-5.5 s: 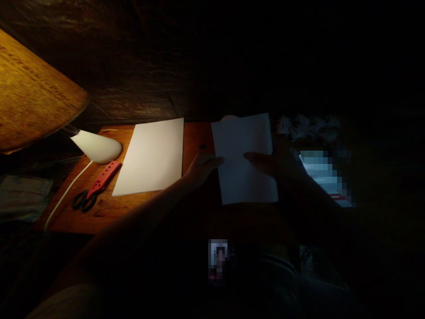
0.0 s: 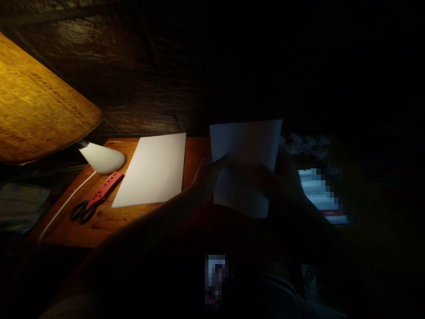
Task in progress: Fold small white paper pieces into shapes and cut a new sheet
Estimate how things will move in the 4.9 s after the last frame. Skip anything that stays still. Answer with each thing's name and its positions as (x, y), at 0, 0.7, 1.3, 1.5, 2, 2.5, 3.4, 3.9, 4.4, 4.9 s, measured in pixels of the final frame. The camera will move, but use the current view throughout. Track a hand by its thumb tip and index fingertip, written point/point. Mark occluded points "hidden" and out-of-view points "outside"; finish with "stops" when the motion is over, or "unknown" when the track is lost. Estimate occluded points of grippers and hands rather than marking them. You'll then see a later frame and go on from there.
small folded white paper sheet: (244, 168) (242, 185) (237, 181) (236, 180) (232, 174) (224, 165) (214, 156) (213, 156) (240, 163) (237, 162)
left hand: (233, 155)/(232, 158) (237, 169)/(234, 170) (231, 165)/(227, 165) (230, 164)/(225, 165) (223, 160)/(220, 161) (216, 155)/(211, 155) (204, 147)/(199, 150) (202, 147)/(200, 152) (226, 161)/(216, 165) (227, 159)/(216, 165)
right hand: (250, 161)/(255, 141) (260, 152)/(264, 165) unknown

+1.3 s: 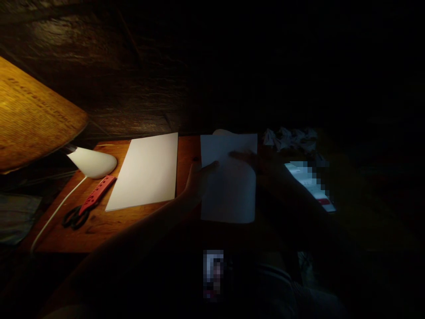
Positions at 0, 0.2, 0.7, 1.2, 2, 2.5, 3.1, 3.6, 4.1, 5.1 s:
small folded white paper sheet: (228, 177) (227, 176) (224, 171) (216, 162) (206, 154) (205, 154) (230, 160) (227, 159) (224, 168) (232, 182)
left hand: (222, 162)/(219, 163) (221, 161)/(217, 162) (215, 158)/(212, 159) (207, 153)/(203, 153) (195, 146)/(191, 149) (193, 146)/(192, 151) (216, 159)/(207, 163) (217, 157)/(207, 162) (218, 157)/(211, 159) (227, 166)/(223, 168)

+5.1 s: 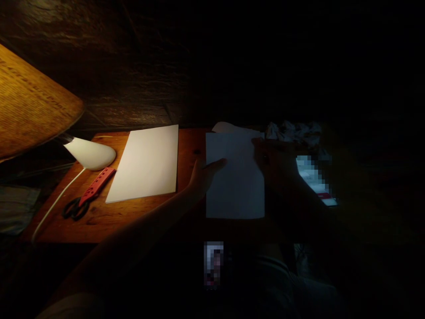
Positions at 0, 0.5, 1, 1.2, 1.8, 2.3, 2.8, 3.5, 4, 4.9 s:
small folded white paper sheet: (234, 175) (236, 177) (229, 166) (226, 162) (218, 155) (214, 152) (208, 148) (221, 177) (215, 174) (214, 176)
left hand: (230, 158)/(225, 161) (232, 161)/(227, 161) (222, 152)/(218, 154) (220, 149)/(214, 151) (212, 144)/(202, 145) (206, 141)/(197, 143) (199, 137)/(195, 142) (209, 156)/(208, 147) (223, 181)/(221, 157) (220, 178)/(220, 156)
right hand: (252, 141)/(260, 154) (257, 138)/(261, 151) (242, 144)/(243, 157) (239, 148)/(248, 160) (234, 153)/(240, 160) (232, 156)/(242, 167) (230, 157)/(245, 170) (243, 158)/(239, 161) (223, 174)/(225, 154) (215, 184)/(224, 158)

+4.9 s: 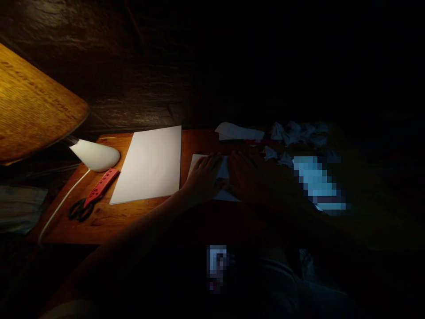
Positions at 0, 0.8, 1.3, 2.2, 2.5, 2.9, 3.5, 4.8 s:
right hand: (218, 186)/(228, 159) (215, 180)/(226, 161) (218, 182)/(225, 157) (217, 182)/(226, 157) (216, 181)/(225, 156) (217, 178)/(227, 155) (232, 170)/(245, 154) (214, 187)/(227, 158)

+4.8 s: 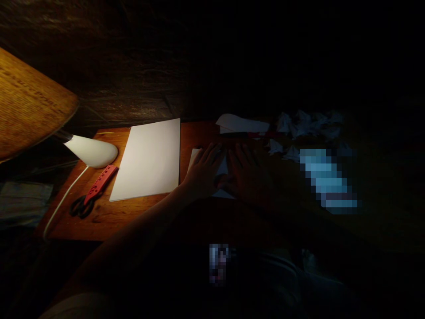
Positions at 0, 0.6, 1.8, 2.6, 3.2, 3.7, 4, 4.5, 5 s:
left hand: (226, 177)/(226, 151) (210, 167)/(205, 150) (218, 175)/(225, 160) (218, 175)/(223, 161) (219, 175)/(222, 161) (218, 170)/(219, 160) (217, 166)/(219, 156) (213, 162)/(212, 156) (213, 165)/(209, 155)
right hand: (215, 183)/(229, 152) (211, 184)/(227, 152) (213, 178)/(226, 158) (214, 179)/(226, 159) (215, 175)/(230, 160) (219, 170)/(233, 159) (222, 168)/(233, 158) (243, 156)/(243, 160) (261, 158)/(256, 159)

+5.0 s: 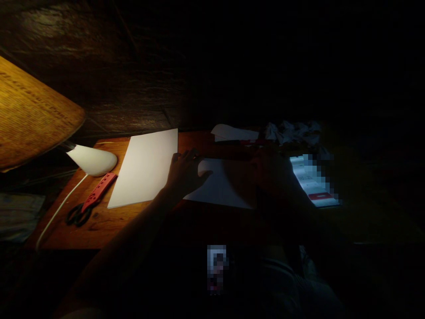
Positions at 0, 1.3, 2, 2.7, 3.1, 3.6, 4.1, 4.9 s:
left hand: (209, 171)/(205, 162) (205, 170)/(197, 162) (203, 167)/(195, 160) (217, 175)/(218, 165) stops

